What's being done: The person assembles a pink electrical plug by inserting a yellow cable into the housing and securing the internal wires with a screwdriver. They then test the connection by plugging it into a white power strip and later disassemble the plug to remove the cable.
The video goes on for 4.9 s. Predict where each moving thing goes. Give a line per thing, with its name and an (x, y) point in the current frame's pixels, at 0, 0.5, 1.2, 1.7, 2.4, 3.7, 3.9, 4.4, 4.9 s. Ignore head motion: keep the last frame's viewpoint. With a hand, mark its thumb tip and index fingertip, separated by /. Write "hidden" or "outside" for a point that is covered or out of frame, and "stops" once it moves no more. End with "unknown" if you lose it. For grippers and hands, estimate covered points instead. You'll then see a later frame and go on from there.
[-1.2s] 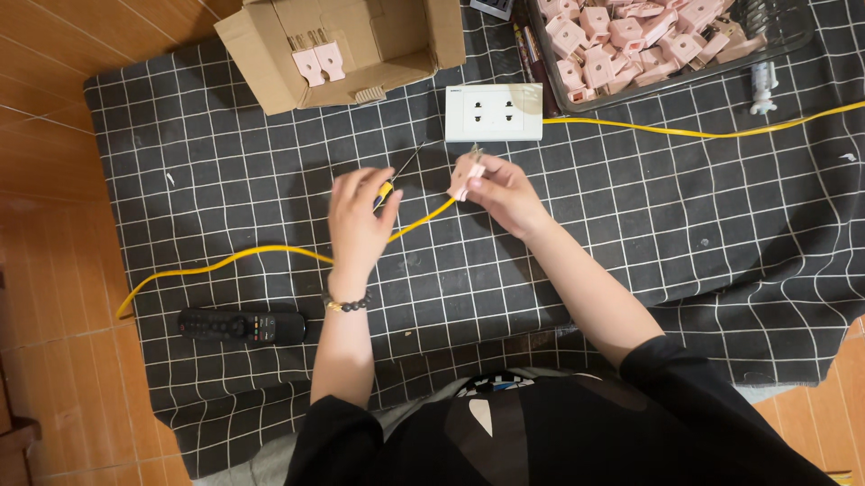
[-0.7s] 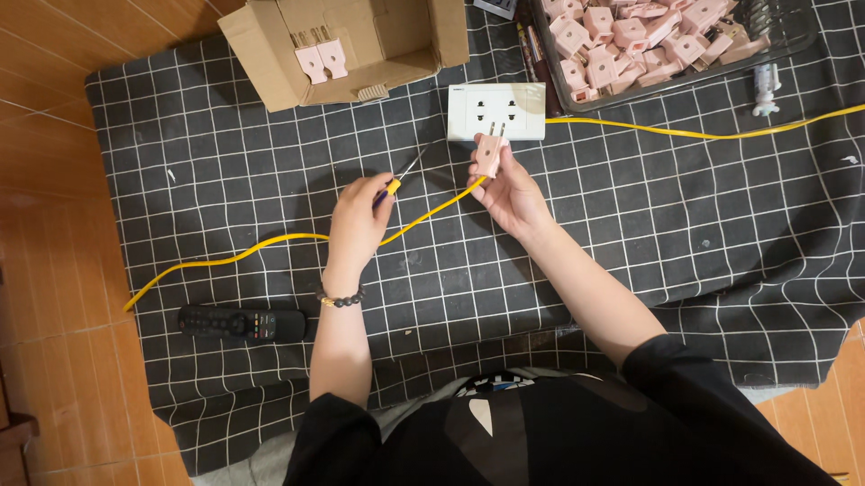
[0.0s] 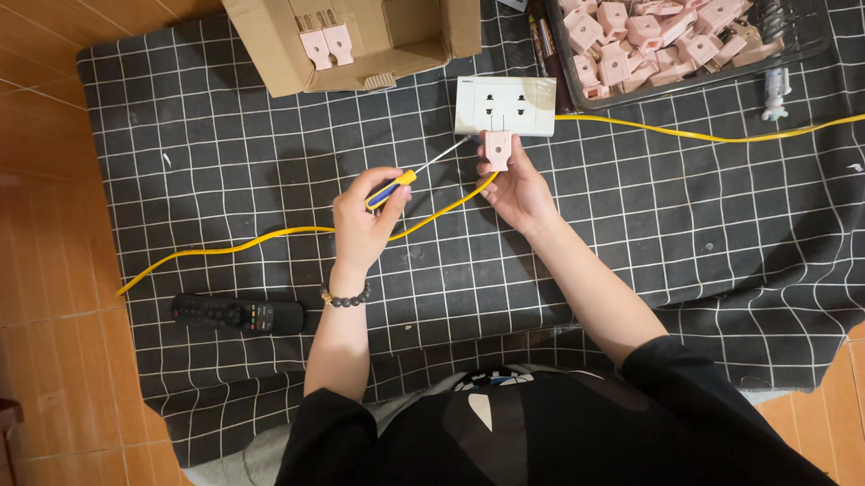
yellow-handled screwdriver: (411, 174) (428, 187) (428, 186) (419, 187) (422, 189) (431, 187) (430, 185) (429, 184) (420, 183)
pink plug body: (497, 150) (492, 154) (486, 156) (482, 164) (484, 163) (487, 154) (484, 155) (483, 156) (478, 157)
left hand: (407, 188)/(400, 172) (423, 197)/(418, 181) (420, 190)/(418, 185) (405, 184)/(408, 182) (404, 179)/(414, 191) (424, 198)/(425, 189) (422, 195)/(425, 185) (421, 195)/(423, 179) (411, 187)/(415, 178)
right hand: (515, 134)/(481, 130) (509, 137)/(477, 134) (498, 141)/(479, 140) (482, 154)/(477, 141) (479, 151)/(473, 138) (499, 139)/(473, 135) (496, 141)/(474, 141) (494, 139)/(474, 137) (482, 145)/(471, 134)

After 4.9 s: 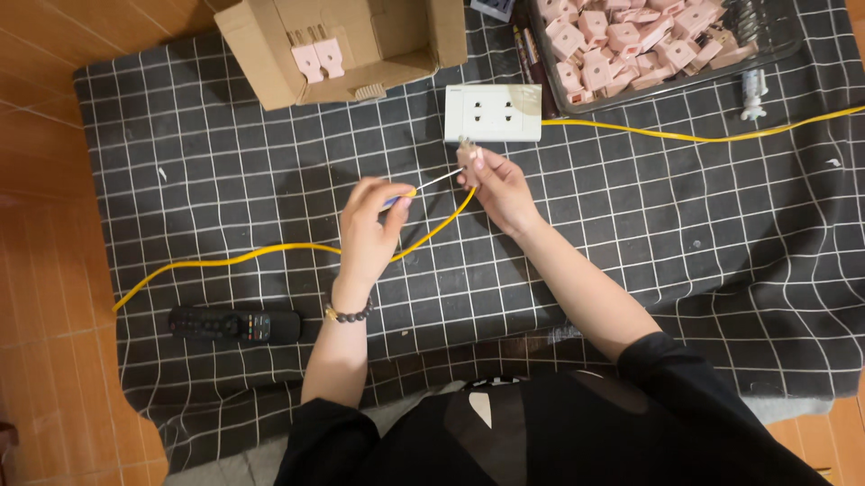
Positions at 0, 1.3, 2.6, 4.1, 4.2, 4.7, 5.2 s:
yellow-handled screwdriver: (414, 192) (412, 191) (382, 186) stops
pink plug body: (469, 165) (468, 168) (446, 188) (454, 163) stops
left hand: (404, 196)/(408, 187) (392, 184)/(402, 190) (453, 212)/(446, 179) (449, 212)/(454, 197) (453, 215)/(458, 202) (415, 199)/(418, 183) (373, 194)/(376, 173)
right hand: (473, 153)/(462, 143) (466, 158)/(459, 145) (453, 180)/(437, 179) (480, 156)/(471, 144) (480, 156)/(468, 148) (478, 158)/(473, 158) (478, 160)/(479, 162)

